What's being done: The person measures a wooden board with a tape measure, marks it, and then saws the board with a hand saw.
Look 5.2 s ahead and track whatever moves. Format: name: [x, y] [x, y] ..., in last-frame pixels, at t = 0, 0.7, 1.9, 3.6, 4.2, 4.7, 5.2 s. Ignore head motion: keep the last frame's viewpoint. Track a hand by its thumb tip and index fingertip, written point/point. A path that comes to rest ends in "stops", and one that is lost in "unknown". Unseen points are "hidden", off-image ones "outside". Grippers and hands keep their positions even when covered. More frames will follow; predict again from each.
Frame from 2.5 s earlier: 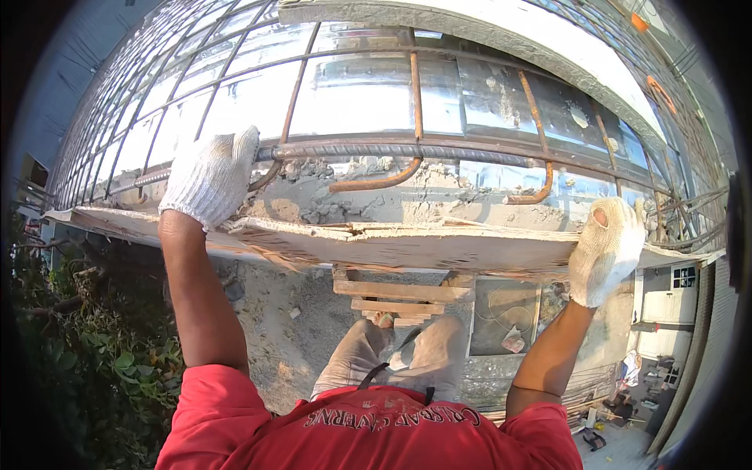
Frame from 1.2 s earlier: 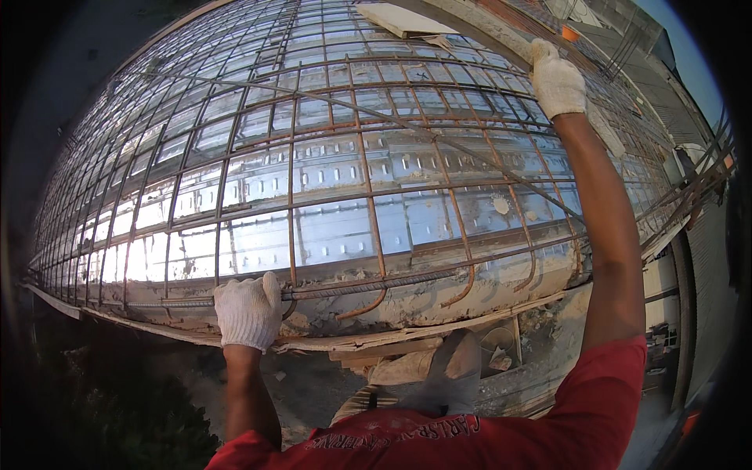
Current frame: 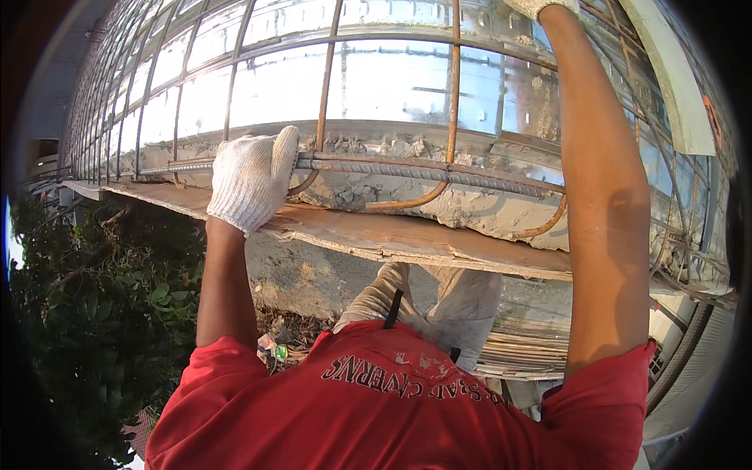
left hand: [290, 136]/[273, 156] [309, 141]/[296, 173] [330, 178]/[323, 209] unknown
right hand: outside outside [521, 37]/[535, 22] unknown

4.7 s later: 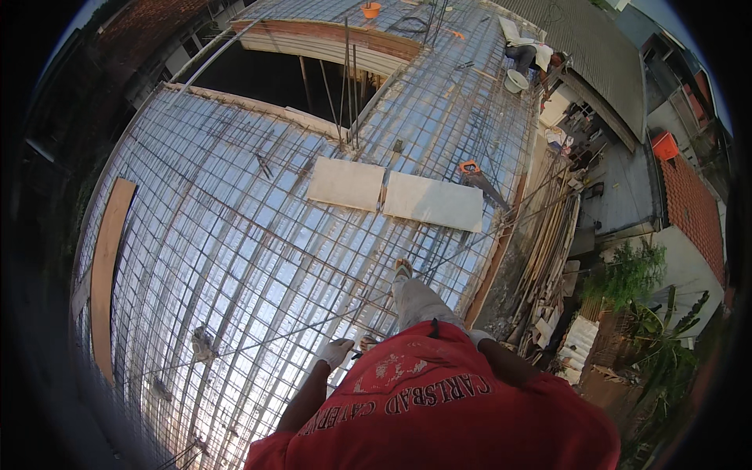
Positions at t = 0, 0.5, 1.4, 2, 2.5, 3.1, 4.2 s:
left hand: [352, 345]/[351, 344] [322, 309]/[320, 312] [297, 188]/[298, 186] [334, 198]/[339, 197] [394, 167]/[388, 172] [357, 220]/[348, 219] [363, 221]/[354, 216]
right hand: [460, 340]/[463, 339] [456, 209]/[457, 214] [423, 290]/[424, 296] [450, 267]/[452, 274] [497, 206]/[495, 215] [443, 226]/[447, 239] [460, 215]/[461, 217]

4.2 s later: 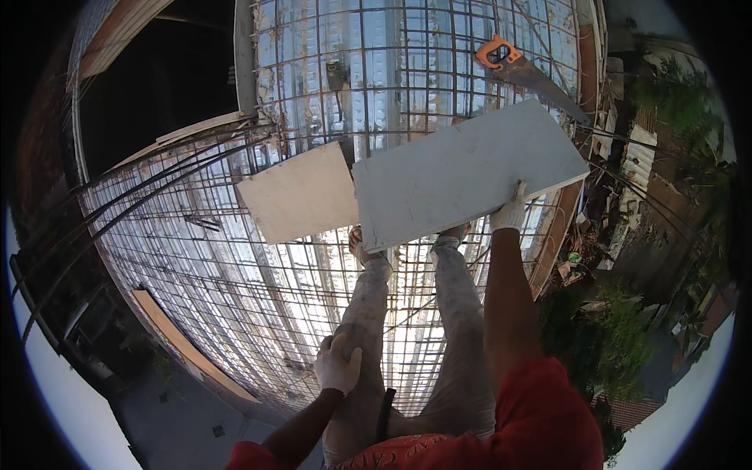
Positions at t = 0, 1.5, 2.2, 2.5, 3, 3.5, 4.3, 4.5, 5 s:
long plywood board with edge batten: [468, 172] [357, 397] hidden hidden outside [622, 121] hidden hidden outside
left hand: [358, 352]/[342, 336] [197, 371]/[176, 335] unknown
right hand: [511, 186]/[512, 174] [461, 425]/[453, 407] outside outside [634, 206]/[628, 145] [644, 259]/[639, 235] unknown

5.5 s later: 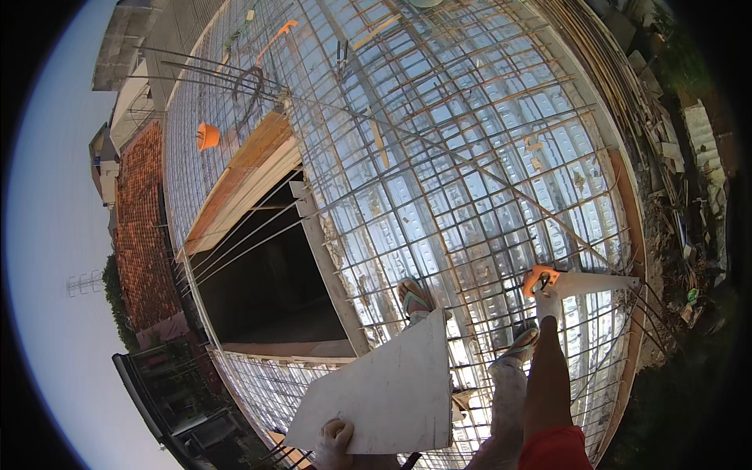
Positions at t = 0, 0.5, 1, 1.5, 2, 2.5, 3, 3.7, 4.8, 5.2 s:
long plywood board with edge batten: [382, 399] [368, 372] [363, 368] [339, 346] [398, 416] [466, 449] [461, 427] outside [417, 359] [432, 323]
hand saw with orange handle: [576, 283] [575, 284] [596, 334] [629, 238] [337, 141] [249, 346] [316, 339] [456, 306] [432, 221] [439, 204]
left hand: [351, 452]/[353, 429] [337, 430]/[339, 410] [354, 402]/[356, 381] [349, 365]/[361, 345] [390, 403]/[388, 389] [511, 447]/[500, 444] [502, 441]/[484, 432] outside [405, 380]/[400, 373] [403, 325]/[408, 321]
right hand: [538, 290]/[546, 290] [537, 264]/[549, 275] [551, 357]/[570, 357] [578, 231]/[572, 218] [333, 115]/[339, 119] [249, 296]/[250, 282] [418, 189]/[422, 178] [458, 261]/[459, 233] [489, 245]/[489, 231] [498, 233]/[498, 218]

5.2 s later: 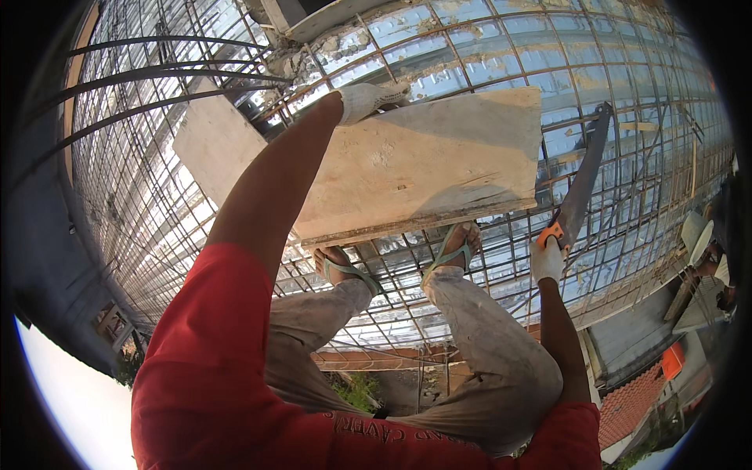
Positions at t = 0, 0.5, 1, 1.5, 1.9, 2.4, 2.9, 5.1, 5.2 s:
long plywood board with edge batten: [417, 164] [405, 175] [405, 187] [404, 186] [409, 202] [396, 206] [402, 163] [392, 171] [392, 171]
yellow and black tape measure: hidden hidden hidden hidden [400, 133] [404, 137] [323, 93] [513, 107] [513, 108]
left hand: [406, 111]/[401, 110] [396, 127]/[405, 114] [398, 133]/[401, 129] [401, 145]/[399, 133] [389, 141]/[397, 134] [398, 149]/[402, 141] [327, 105]/[323, 78] [266, 139]/[267, 136] [267, 139]/[267, 135]
right hand: [531, 246]/[544, 245] [464, 133]/[474, 110] [467, 158]/[482, 150] [466, 162]/[479, 153] [470, 195]/[478, 178] [471, 199]/[479, 183] [457, 124]/[459, 100] [513, 119]/[499, 95] [513, 118]/[499, 95]

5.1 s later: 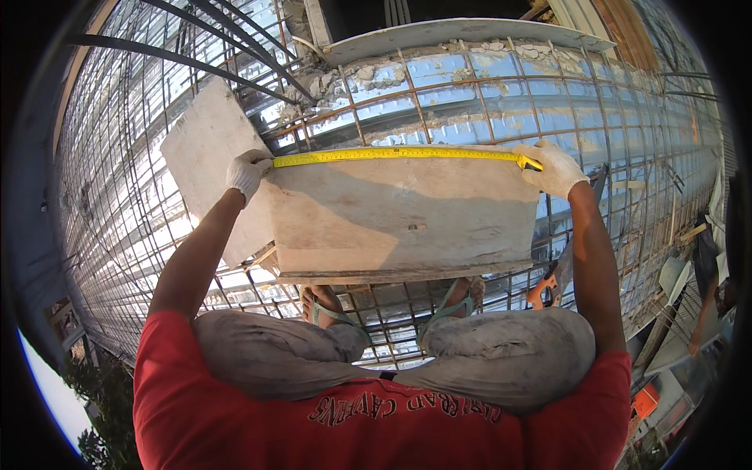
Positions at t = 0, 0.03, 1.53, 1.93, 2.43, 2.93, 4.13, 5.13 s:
long plywood board with edge batten: [402, 216] [402, 216] [432, 215] [488, 180] [585, 73] [523, 124] [383, 151] [391, 154]
hand saw with orange handle: [566, 256] [566, 256] [566, 256] [566, 256] [566, 256] [566, 256] [560, 125] [443, 206]
yellow and black tape measure: [530, 163] [530, 163] [547, 173] [461, 307] [494, 291] [501, 258] hidden [533, 302]
left hand: [268, 161]/[269, 158] [268, 162]/[269, 158] [451, 154]/[440, 148] [490, 114]/[470, 108] outside outside [441, 85]/[426, 87] [429, 85]/[421, 85]
right hand: [530, 174]/[518, 150] [530, 174]/[518, 151] [547, 186]/[537, 157] [476, 329]/[462, 301] [492, 309]/[506, 275] [491, 268]/[525, 249] [561, 250]/[593, 237] [430, 275]/[472, 242]

